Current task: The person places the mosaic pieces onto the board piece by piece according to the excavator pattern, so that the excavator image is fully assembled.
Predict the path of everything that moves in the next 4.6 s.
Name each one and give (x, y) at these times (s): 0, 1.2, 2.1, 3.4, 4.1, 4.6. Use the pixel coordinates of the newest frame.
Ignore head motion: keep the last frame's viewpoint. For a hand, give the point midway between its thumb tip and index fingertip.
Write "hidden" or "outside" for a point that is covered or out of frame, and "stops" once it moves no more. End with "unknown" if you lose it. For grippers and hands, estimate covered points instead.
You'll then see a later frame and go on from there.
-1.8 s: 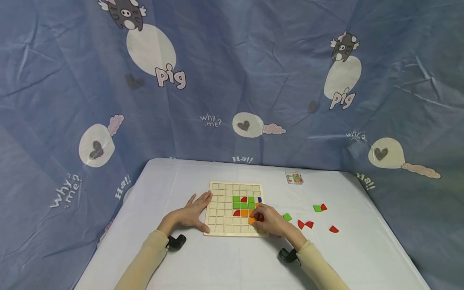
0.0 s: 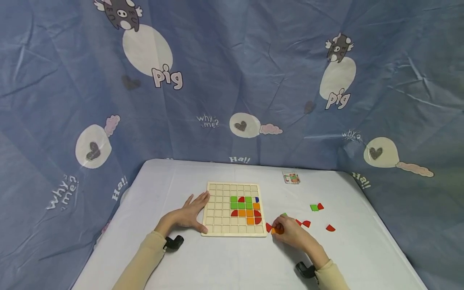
orange square tile: (275, 231) (242, 221) stops
red quarter-circle tile: (299, 223) (299, 223) (299, 223) (298, 221) (274, 212) (239, 219)
right hand: (269, 232) (236, 221) (236, 221) (292, 223) (269, 215) (235, 220)

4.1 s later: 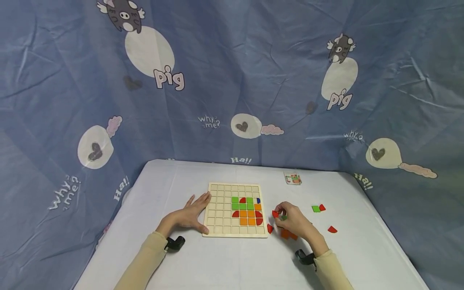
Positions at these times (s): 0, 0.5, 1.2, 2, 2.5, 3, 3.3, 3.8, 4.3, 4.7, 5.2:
red quarter-circle tile: (276, 213) (240, 220) (235, 221) stops
red quarter-circle tile: (323, 207) (323, 207) (323, 207) (323, 207) (322, 207) (321, 207) (320, 208) (313, 205) (269, 197) (244, 193) (236, 194)
right hand: (271, 216) (237, 221) (231, 222) (237, 216) (294, 207) (318, 207) (316, 210) (308, 207) (265, 198) (240, 193) (231, 194)

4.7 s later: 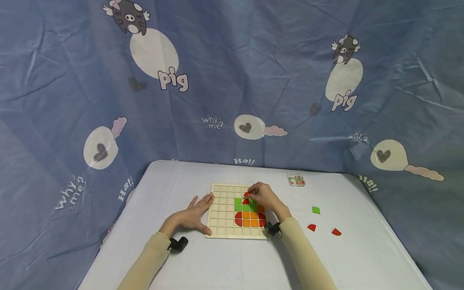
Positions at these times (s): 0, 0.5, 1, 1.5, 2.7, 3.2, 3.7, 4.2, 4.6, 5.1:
orange square tile: (288, 236) (288, 236) (288, 236) (288, 236) (288, 236) (288, 235) (287, 236) (280, 226) (259, 203) (247, 195)
right hand: (243, 194) (234, 195) (233, 195) (233, 195) (284, 232) (283, 236) (282, 237) (275, 228) (255, 204) (242, 196)

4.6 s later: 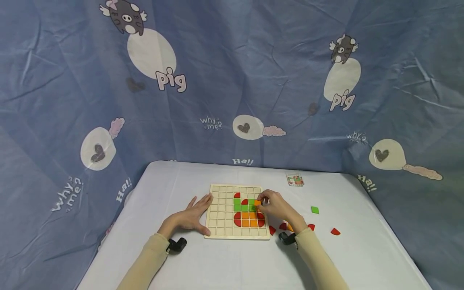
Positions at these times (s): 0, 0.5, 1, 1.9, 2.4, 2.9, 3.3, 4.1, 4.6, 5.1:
orange square tile: (257, 203) (246, 195) stops
red quarter-circle tile: (272, 230) (272, 230) (272, 230) (272, 230) (272, 230) (272, 230) (272, 230) (275, 226) (275, 224) (274, 216)
right hand: (253, 204) (241, 196) (240, 195) (240, 196) (241, 194) (266, 207) (276, 228) (270, 228) (270, 225) (268, 218)

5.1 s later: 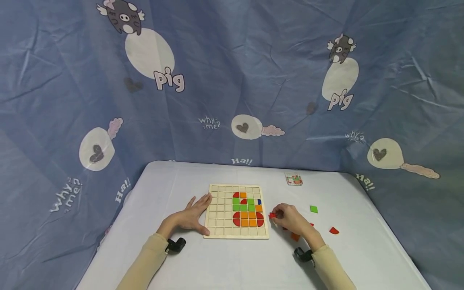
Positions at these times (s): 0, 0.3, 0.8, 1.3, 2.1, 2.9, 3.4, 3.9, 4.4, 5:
red quarter-circle tile: (273, 215) (260, 200) (252, 194) stops
orange square tile: (292, 227) (292, 227) (292, 227) (292, 227) (292, 227) (292, 227) (293, 226) (288, 219) (249, 206) (228, 200)
right hand: (266, 217) (255, 203) (247, 196) (245, 196) (263, 198) (287, 228) (288, 228) (283, 220) (244, 207) (224, 201)

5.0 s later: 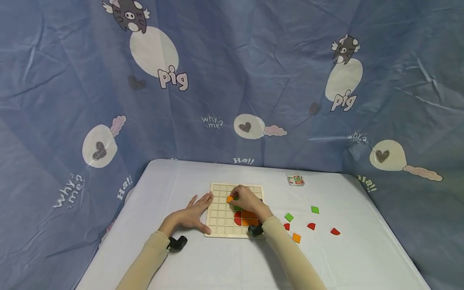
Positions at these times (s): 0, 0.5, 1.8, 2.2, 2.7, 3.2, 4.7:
green square tile: (315, 209) (315, 209) (316, 209) (315, 210) (283, 201) (234, 198) (223, 199)
right hand: (225, 200) (225, 201) (309, 209) (309, 211) (277, 202) (228, 199) (219, 199)

